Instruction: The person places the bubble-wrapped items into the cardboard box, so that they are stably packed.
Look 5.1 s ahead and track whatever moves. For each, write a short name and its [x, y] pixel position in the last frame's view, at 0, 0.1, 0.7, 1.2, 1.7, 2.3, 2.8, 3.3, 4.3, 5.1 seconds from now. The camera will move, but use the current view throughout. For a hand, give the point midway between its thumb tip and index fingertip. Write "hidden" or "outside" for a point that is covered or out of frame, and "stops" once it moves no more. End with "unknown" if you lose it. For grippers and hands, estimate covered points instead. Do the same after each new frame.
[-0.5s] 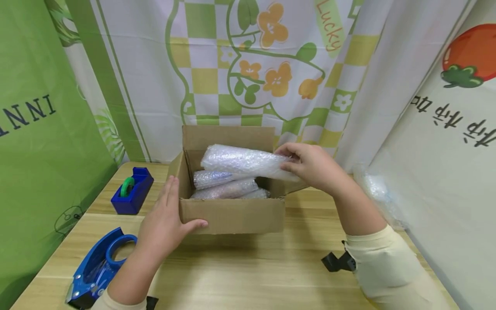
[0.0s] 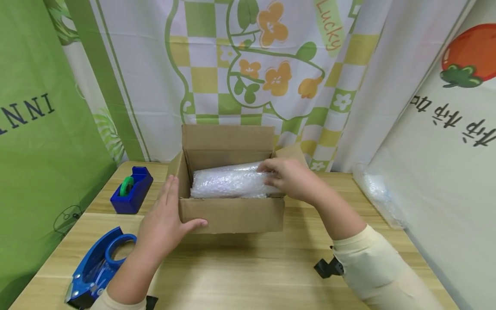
bubble-wrapped white tapered item: [381, 195] [381, 195] [381, 195] [381, 195] [381, 195] [381, 195] [375, 190] [370, 191] [340, 136] [248, 149]
right hand: [263, 177] [262, 180] [261, 187] [310, 142] [368, 152] [386, 192] [385, 204] [386, 199] [369, 156] [284, 153]

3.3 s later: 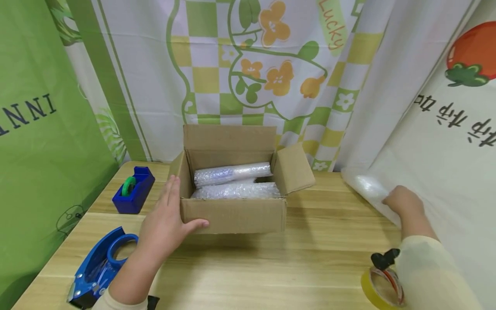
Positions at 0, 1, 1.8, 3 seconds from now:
bubble-wrapped white tapered item: [374, 193] [342, 140] [249, 150] [227, 173]
right hand: [389, 200] [372, 157] [285, 153] [242, 178]

